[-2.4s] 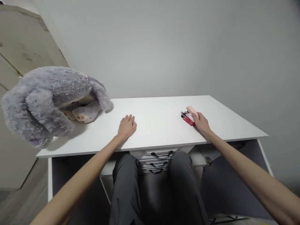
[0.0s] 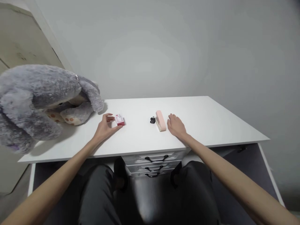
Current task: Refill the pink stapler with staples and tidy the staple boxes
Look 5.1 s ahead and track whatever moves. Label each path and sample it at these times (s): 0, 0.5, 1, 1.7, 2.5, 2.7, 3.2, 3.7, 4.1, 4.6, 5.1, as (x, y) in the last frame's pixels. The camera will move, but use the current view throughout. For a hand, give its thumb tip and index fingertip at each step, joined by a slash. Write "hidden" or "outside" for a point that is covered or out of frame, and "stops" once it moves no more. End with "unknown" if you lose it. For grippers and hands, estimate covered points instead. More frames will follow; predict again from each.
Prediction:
pink stapler: (160, 121) (160, 121) (160, 121) (160, 121) (160, 121) (160, 120) (153, 113) stops
red and white staple box: (120, 122) (114, 120) (118, 120) stops
red and white staple box: (119, 118) (110, 119) (112, 123) stops
black binder clip: (153, 120) (153, 120) (153, 120) (151, 119) (128, 113) stops
left hand: (121, 126)/(113, 115) (117, 124)/(110, 116) (116, 124)/(110, 117) (151, 127)/(154, 116) (138, 120)/(137, 110) (143, 119)/(144, 113) (146, 115)/(147, 114) (149, 115)/(146, 117) (150, 118)/(147, 121) (149, 118)/(151, 117) (150, 120)/(152, 119)
right hand: (169, 120)/(167, 117) (169, 120)/(168, 117) (169, 120)/(168, 117) (169, 120)/(168, 117) (167, 116)/(165, 117) (160, 119)/(161, 114) (150, 115)/(150, 114) (150, 116)/(149, 116) (150, 114)/(149, 115) (151, 112)/(148, 113) (150, 113)/(146, 115)

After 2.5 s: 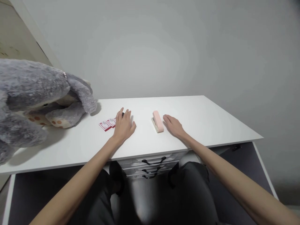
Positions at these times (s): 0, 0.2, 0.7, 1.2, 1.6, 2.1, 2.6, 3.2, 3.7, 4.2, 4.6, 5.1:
pink stapler: (158, 121) (158, 121) (150, 114) (150, 116) (150, 115) (150, 115) (150, 116) (149, 115) (149, 114) (145, 114) (128, 112) (126, 110)
left hand: (134, 122)/(133, 111) (139, 121)/(140, 114) (143, 117)/(143, 116) (146, 117)/(143, 119) (147, 120)/(144, 123) (146, 120)/(148, 119) (147, 122)/(149, 121) (134, 112)/(133, 112) (135, 113)/(131, 115) (146, 125)/(140, 125) (143, 121)/(138, 123) (140, 112)/(140, 115)
right hand: (164, 118)/(162, 118) (157, 120)/(158, 115) (147, 116)/(146, 115) (147, 118)/(146, 117) (147, 116)/(146, 116) (148, 113)/(145, 115) (147, 115)/(143, 117) (148, 113)/(145, 113) (146, 114)/(145, 110) (143, 115)/(143, 107) (131, 111)/(131, 105) (144, 106)/(142, 109)

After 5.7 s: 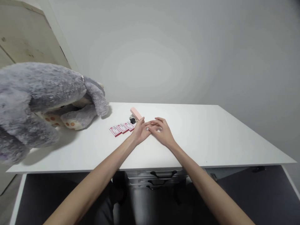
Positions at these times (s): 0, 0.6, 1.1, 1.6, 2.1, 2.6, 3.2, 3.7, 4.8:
red and white staple box: (130, 126) (128, 126) (143, 136) (145, 140) (147, 136) (153, 130) (153, 126) (151, 125) (160, 139)
left hand: (145, 118)/(152, 119) (148, 132)/(147, 125) (145, 139)/(145, 128) (153, 147)/(148, 132) (153, 144)/(148, 128) (158, 133)/(154, 123) (158, 129)/(151, 122) (156, 126)/(153, 124) (164, 138)/(165, 136)
right hand: (150, 128)/(150, 124) (163, 132)/(162, 130) (165, 135)/(164, 133) (166, 134)/(164, 133) (165, 135)/(163, 134) (164, 137)/(161, 133) (164, 138)/(161, 134) (166, 135)/(163, 133) (167, 133)/(164, 130)

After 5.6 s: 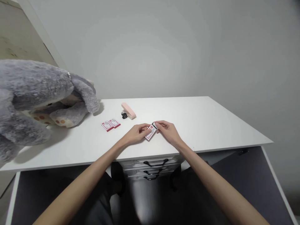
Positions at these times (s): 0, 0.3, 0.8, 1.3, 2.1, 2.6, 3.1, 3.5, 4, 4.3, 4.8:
red and white staple box: (150, 132) (151, 132) (150, 131) (150, 129) (150, 129) (150, 129) (150, 129) (150, 129) (142, 122) (127, 124) (114, 131)
left hand: (153, 130)/(153, 130) (153, 131)/(153, 126) (155, 137)/(152, 124) (154, 133)/(155, 127) (155, 133)/(155, 127) (154, 134)/(155, 128) (155, 133)/(155, 126) (154, 132)/(155, 125) (145, 125)/(143, 120) (131, 127)/(128, 121) (116, 135)/(111, 126)

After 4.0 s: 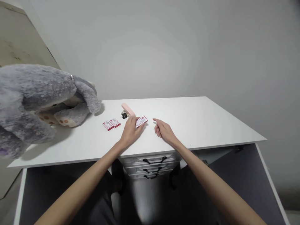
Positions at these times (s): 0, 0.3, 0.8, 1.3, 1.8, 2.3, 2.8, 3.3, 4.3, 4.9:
red and white staple box: (141, 121) (127, 123) (115, 130) stops
left hand: (144, 124)/(142, 120) (130, 126)/(127, 120) (116, 134)/(112, 125) (102, 136)/(91, 141) (101, 140)/(92, 142) (102, 140)/(92, 142) (101, 139)/(93, 142) (101, 139)/(92, 142) (100, 139)/(90, 144) (101, 141)/(91, 147)
right hand: (156, 120)/(152, 119) (156, 121)/(151, 121) (155, 122)/(151, 123) (154, 130)/(152, 132) (150, 133)/(153, 126) (150, 133)/(153, 126) (151, 133)/(153, 126) (151, 133)/(153, 126) (151, 135)/(153, 128) (128, 119)/(133, 113)

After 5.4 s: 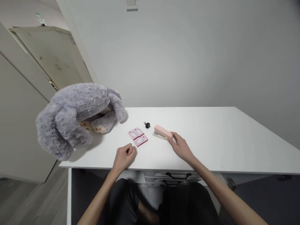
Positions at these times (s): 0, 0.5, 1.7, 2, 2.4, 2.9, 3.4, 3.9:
pink stapler: (163, 133) (163, 146) (162, 148) (163, 146) (167, 146) (163, 147) (168, 147) (174, 146)
left hand: (135, 148)/(127, 155) (156, 149)/(156, 148) (161, 153)/(154, 160) (162, 153)/(161, 152) (162, 153)/(160, 149) (158, 149)/(159, 147) (160, 153)/(160, 149) (159, 151)/(161, 148)
right hand: (169, 137)/(168, 134) (165, 149)/(164, 140) (161, 150)/(161, 147) (164, 147)/(163, 144) (169, 143)/(166, 141) (163, 148)/(162, 145) (171, 142)/(165, 142) (186, 143)/(188, 136)

